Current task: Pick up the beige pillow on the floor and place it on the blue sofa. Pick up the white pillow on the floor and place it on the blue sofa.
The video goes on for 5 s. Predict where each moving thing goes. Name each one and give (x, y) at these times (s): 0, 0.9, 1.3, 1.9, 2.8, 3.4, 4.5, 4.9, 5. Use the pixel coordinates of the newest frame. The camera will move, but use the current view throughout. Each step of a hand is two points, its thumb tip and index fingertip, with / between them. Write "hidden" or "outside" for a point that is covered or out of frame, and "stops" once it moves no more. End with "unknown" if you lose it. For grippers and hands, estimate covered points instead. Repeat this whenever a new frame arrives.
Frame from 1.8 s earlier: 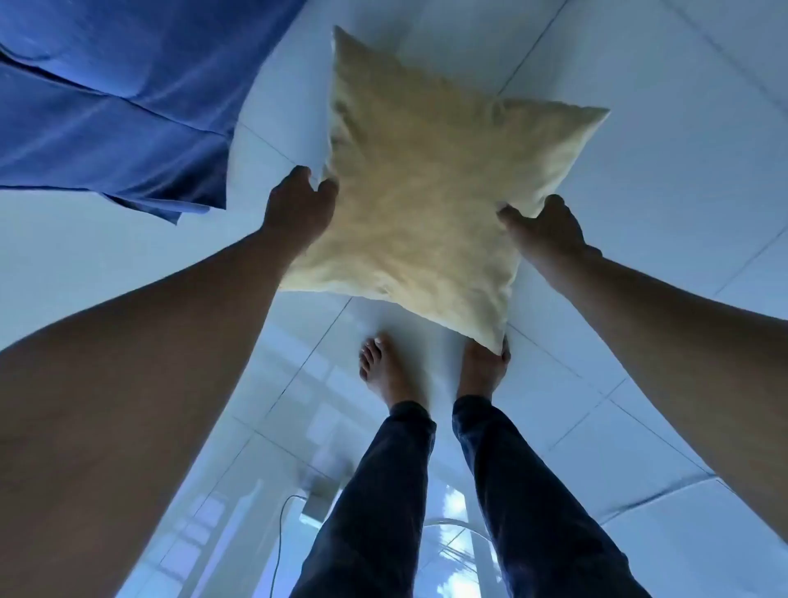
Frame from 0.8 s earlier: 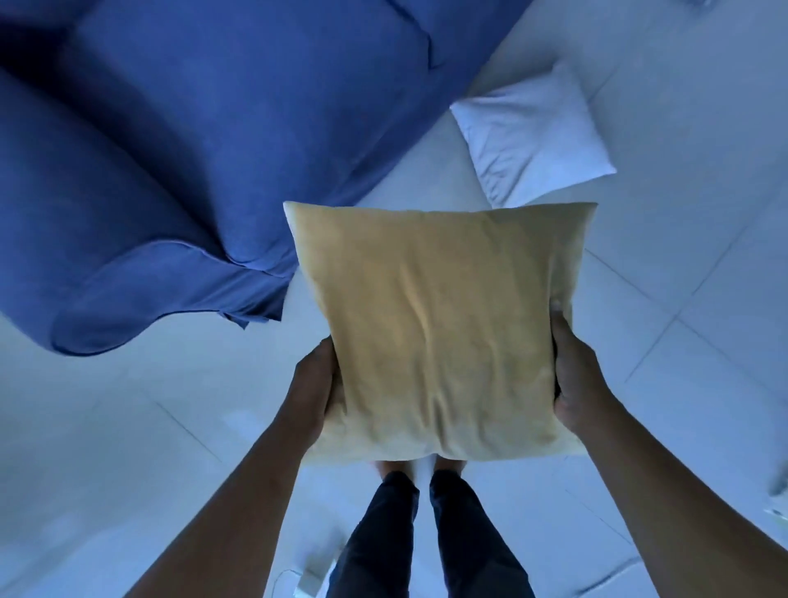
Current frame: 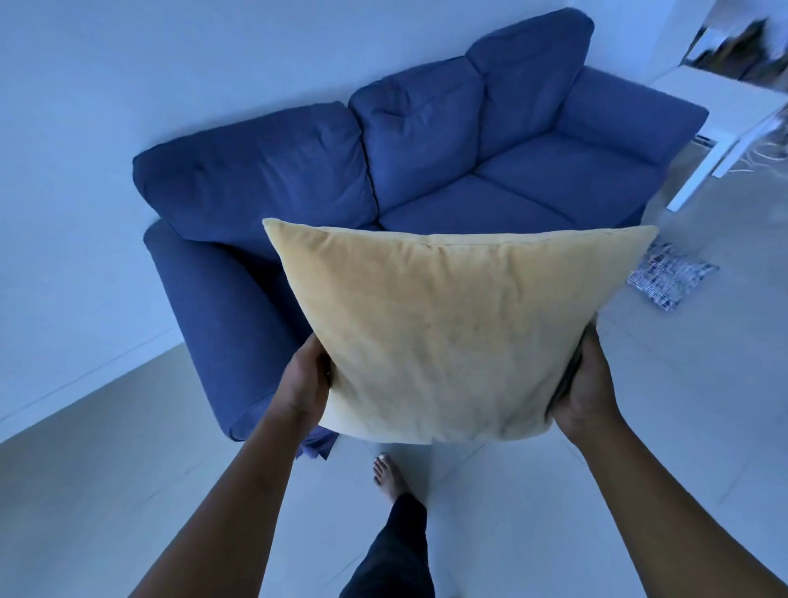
beige pillow: (448, 333) (382, 266) (345, 265) (327, 262) (320, 259) (312, 252) stops
left hand: (335, 340)/(362, 335) (281, 240)/(287, 223) (275, 229)/(275, 218) (263, 228)/(261, 221) (225, 191)/(225, 193) (266, 175)/(274, 180) (564, 213)/(558, 195) (609, 247)/(603, 230) (603, 256)/(597, 242)
right hand: (587, 315)/(543, 308) (423, 139)/(405, 154) (369, 130)/(370, 155) (330, 158)/(338, 176) (350, 145)/(351, 148) (369, 126)/(374, 134) (617, 241)/(652, 239) (670, 285)/(701, 290) (662, 295)/(689, 301)

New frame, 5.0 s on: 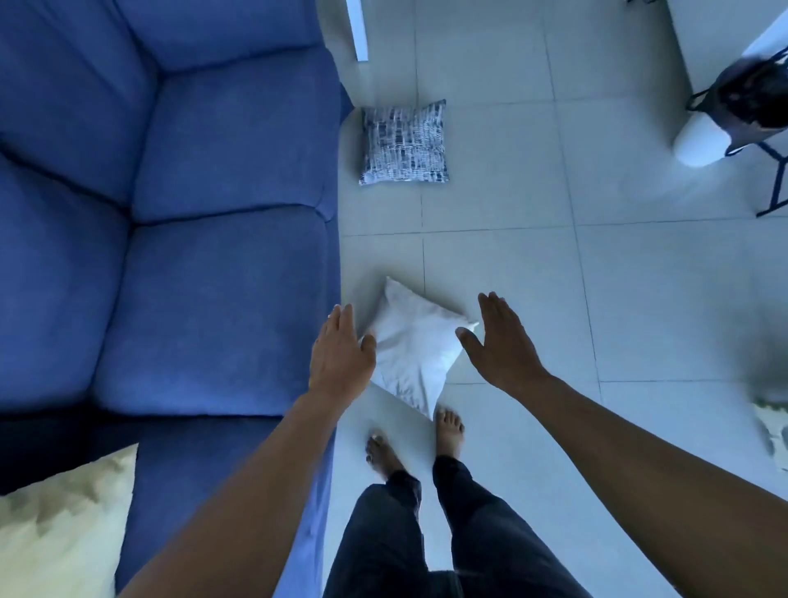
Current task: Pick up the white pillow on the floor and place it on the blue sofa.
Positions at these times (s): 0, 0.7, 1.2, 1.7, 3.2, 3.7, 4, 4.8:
white pillow: (414, 345) (414, 345) (415, 345) (425, 323) (244, 203) (153, 242) (110, 265) (112, 291)
left hand: (368, 332)/(344, 304) (380, 315)/(369, 312) (385, 319)/(385, 328) (372, 304)/(376, 309) (77, 230)/(100, 232) outside outside outside
right hand: (462, 328)/(486, 295) (438, 334)/(457, 334) (441, 326)/(450, 341) (456, 287)/(467, 298) (216, 122)/(221, 105) (45, 136)/(65, 130) outside (18, 207)/(16, 201)

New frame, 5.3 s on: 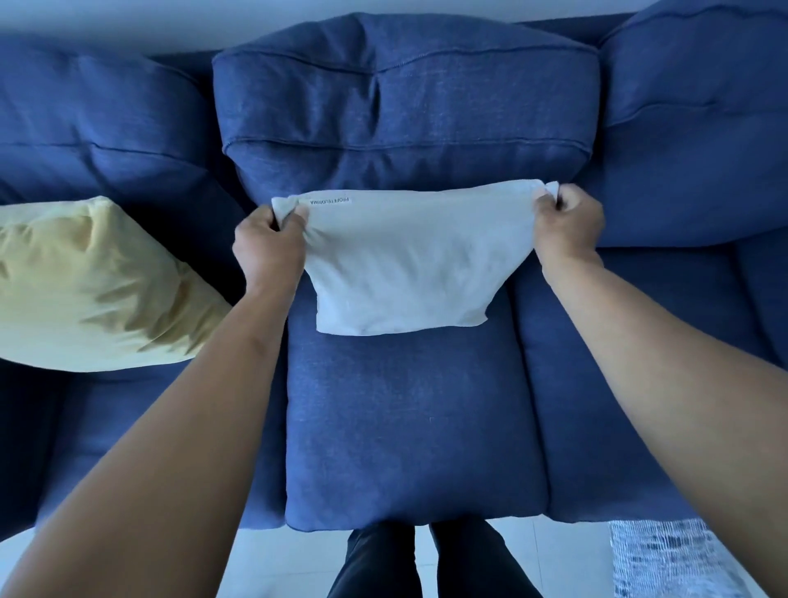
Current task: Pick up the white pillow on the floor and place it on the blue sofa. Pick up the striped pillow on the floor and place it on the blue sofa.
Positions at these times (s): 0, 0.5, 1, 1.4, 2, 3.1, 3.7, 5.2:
black and white striped pillow: (671, 562) (671, 562) (671, 562) (671, 562) (671, 562) (671, 562) (694, 548) outside
left hand: (301, 215)/(293, 241) (286, 246)/(275, 258) (454, 345)/(445, 335) (772, 580)/(734, 501) outside (772, 538)/(742, 521) (715, 517)/(689, 503) outside
right hand: (536, 197)/(545, 221) (543, 228)/(563, 251) (646, 380)/(651, 365) outside outside outside (738, 582)/(709, 581) outside

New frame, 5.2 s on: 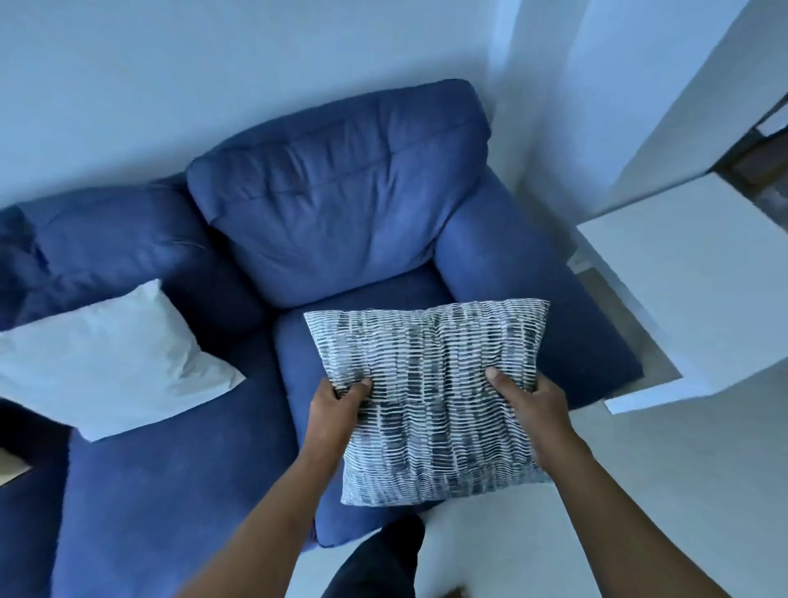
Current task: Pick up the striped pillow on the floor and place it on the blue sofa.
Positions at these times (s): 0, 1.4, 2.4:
black and white striped pillow: (433, 402) (348, 236) (344, 230)
left hand: (363, 373)/(357, 372) (268, 224)/(271, 235) (263, 234)/(273, 243)
right hand: (484, 366)/(490, 364) (392, 178)/(399, 191) (400, 179)/(409, 190)

